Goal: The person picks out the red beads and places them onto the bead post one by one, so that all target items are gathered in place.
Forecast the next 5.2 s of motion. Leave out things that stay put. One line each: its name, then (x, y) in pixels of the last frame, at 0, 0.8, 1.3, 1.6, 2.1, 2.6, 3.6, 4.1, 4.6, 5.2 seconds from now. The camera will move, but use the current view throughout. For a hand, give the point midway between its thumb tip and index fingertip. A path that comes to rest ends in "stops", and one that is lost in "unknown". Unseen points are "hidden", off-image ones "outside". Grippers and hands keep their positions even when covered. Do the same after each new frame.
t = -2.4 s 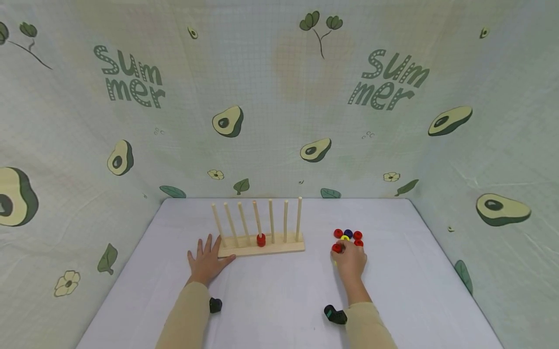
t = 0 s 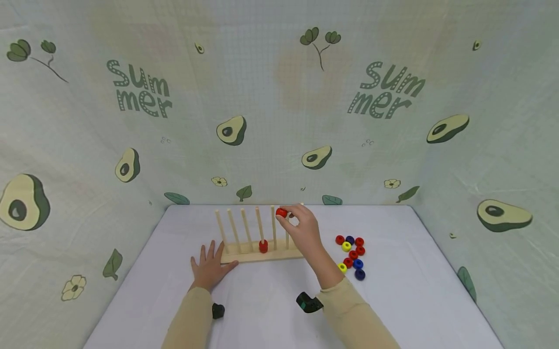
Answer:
red wooden bead: (281, 212) (266, 206) (260, 208) (260, 207) (258, 207) (257, 207) (257, 212) (257, 213) (258, 214) (263, 241)
right hand: (279, 215) (263, 208) (258, 209) (257, 208) (256, 208) (255, 210) (254, 213) (255, 214) (256, 214) (261, 214)

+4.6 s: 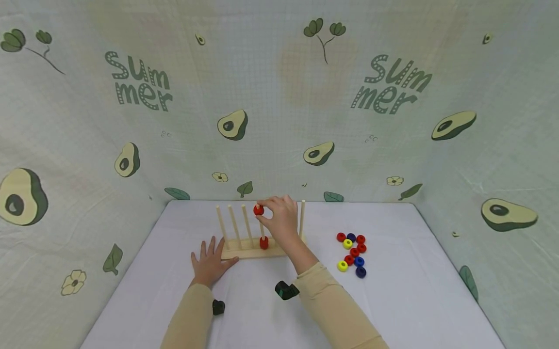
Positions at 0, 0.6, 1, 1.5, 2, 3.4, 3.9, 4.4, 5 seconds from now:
red wooden bead: (259, 210) (263, 237) stops
right hand: (256, 210) (261, 210) (268, 217) (286, 227) (302, 236) (349, 255) (354, 259) stops

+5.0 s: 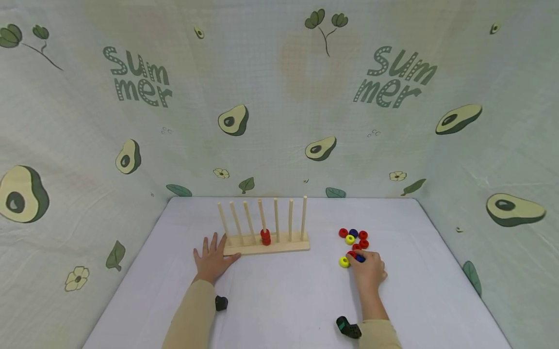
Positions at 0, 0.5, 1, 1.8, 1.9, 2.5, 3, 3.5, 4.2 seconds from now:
red wooden bead: (352, 254) (352, 254) (352, 255) (352, 254) (351, 253) (339, 247) (323, 243) (308, 237) (288, 221)
right hand: (356, 257) (356, 257) (356, 258) (356, 258) (356, 257) (342, 249) (325, 245) (307, 239) (286, 224)

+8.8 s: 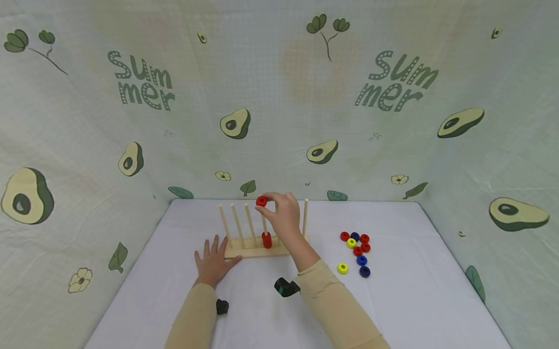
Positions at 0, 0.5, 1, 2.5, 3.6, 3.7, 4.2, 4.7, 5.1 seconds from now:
red wooden bead: (261, 202) (261, 202) (261, 203) (266, 232) stops
right hand: (259, 203) (259, 205) (259, 205) (259, 207) (276, 223) (280, 225) (299, 230) (320, 231) (334, 231)

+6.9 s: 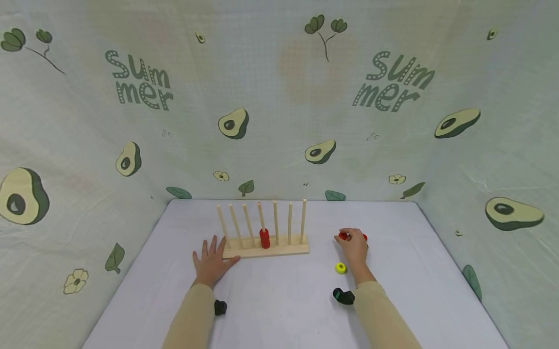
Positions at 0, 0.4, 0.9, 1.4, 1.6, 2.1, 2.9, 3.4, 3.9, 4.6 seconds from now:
red wooden bead: (343, 236) (344, 235) (343, 235) (343, 235) (343, 235) (342, 234) (336, 232) (325, 230) (314, 229) (295, 218)
right hand: (342, 236) (342, 238) (344, 238) (345, 236) (344, 236) (343, 234) (333, 233) (320, 231) (308, 230) (288, 220)

